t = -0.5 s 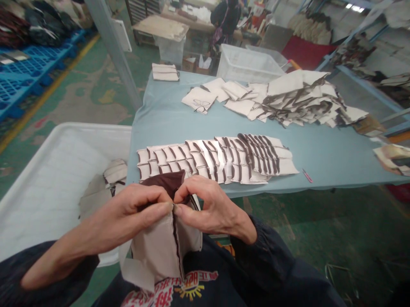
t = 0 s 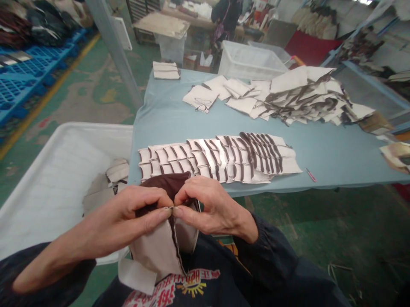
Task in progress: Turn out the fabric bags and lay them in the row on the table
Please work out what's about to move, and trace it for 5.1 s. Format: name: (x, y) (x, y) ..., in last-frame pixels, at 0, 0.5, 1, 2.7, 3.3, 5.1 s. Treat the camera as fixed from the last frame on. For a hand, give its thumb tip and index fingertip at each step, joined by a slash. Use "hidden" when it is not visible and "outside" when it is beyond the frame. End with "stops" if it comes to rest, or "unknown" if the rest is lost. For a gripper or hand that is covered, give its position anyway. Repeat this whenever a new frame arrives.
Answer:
beige fabric bag with brown lining: (164, 235) (158, 235) (159, 234) (165, 222) (164, 218) (171, 221)
left hand: (168, 208)/(163, 226) (159, 207)/(160, 216) (158, 202)/(154, 216) (157, 199)/(153, 207) (168, 202)/(156, 216) unknown
right hand: (170, 210)/(179, 213) (168, 206)/(170, 210) (171, 207)/(172, 213) (173, 202)/(171, 208) (175, 206)/(174, 212) (177, 222)/(193, 216)

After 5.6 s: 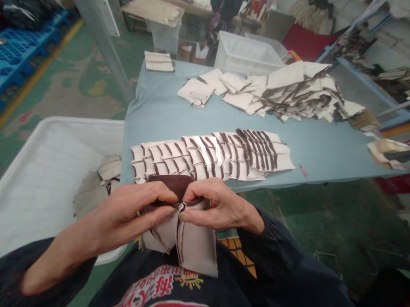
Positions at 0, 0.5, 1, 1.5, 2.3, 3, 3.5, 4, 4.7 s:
beige fabric bag with brown lining: (179, 229) (183, 226) (178, 228) (177, 233) (171, 228) (167, 227) (170, 228) (177, 228) (171, 230)
left hand: (166, 203)/(176, 206) (169, 198)/(170, 210) (165, 200)/(162, 214) (170, 219)/(156, 228) (166, 208)/(154, 224) (156, 208)/(155, 216) (157, 201)/(162, 208) (143, 211)/(170, 212) (159, 212)/(159, 225)
right hand: (175, 217)/(191, 212) (177, 209)/(185, 210) (170, 209)/(180, 208) (166, 224)/(177, 219) (167, 205)/(170, 211) (167, 201)/(169, 207) (171, 207)/(178, 208) (165, 218)/(181, 214) (178, 215)/(173, 219)

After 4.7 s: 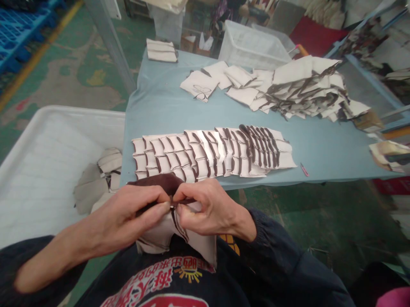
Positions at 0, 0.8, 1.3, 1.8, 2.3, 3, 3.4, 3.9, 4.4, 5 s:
beige fabric bag with brown lining: (175, 223) (182, 216) (177, 214) (182, 211) (181, 211) (176, 213) (188, 219) (187, 224) (185, 220) (183, 210)
left hand: (163, 204)/(163, 218) (165, 204)/(169, 207) (175, 208)/(149, 223) (174, 205)/(143, 221) (165, 202)/(147, 222) (149, 198)/(128, 216) (175, 204)/(173, 211) (186, 208)/(177, 215) (185, 205)/(182, 211) (179, 194)/(180, 202)
right hand: (182, 208)/(177, 212) (180, 206)/(178, 210) (178, 211)/(186, 209) (184, 185)/(193, 188) (179, 185)/(189, 187) (188, 200)/(201, 196) (174, 221)/(191, 208) (174, 224)/(191, 203) (177, 216)/(190, 197) (184, 190)/(184, 192)

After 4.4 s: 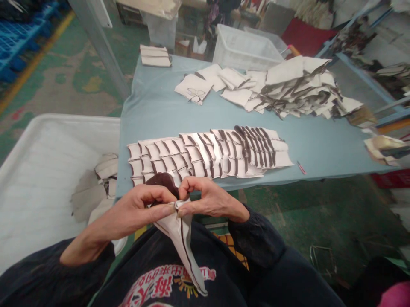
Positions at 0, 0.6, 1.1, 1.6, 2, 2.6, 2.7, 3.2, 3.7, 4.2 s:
beige fabric bag with brown lining: (177, 225) (175, 215) (172, 209) (173, 210) (174, 210) (174, 225) (175, 228) (173, 221) (165, 214) (162, 220)
left hand: (178, 210)/(176, 216) (172, 199)/(173, 207) (169, 195)/(173, 204) (171, 198)/(174, 206) (172, 197)/(175, 208) (170, 207)/(169, 224) (174, 212)/(169, 227) (158, 199)/(153, 211) (162, 194)/(152, 206) (151, 197)/(152, 212)
right hand: (168, 221)/(183, 202) (176, 195)/(176, 197) (179, 196)/(178, 198) (177, 196)/(175, 196) (177, 196)/(177, 198) (160, 217)/(173, 209) (162, 217)/(172, 209) (155, 218)/(169, 204) (157, 216)/(168, 216) (162, 221)/(171, 226)

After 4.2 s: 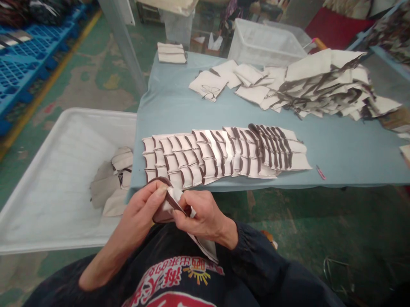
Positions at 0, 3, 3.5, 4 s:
small white label: (207, 136) (207, 136) (205, 135) (190, 143)
right hand: (175, 211)/(183, 217) (204, 141)/(208, 140) (203, 138)/(206, 137) (195, 153)/(194, 153)

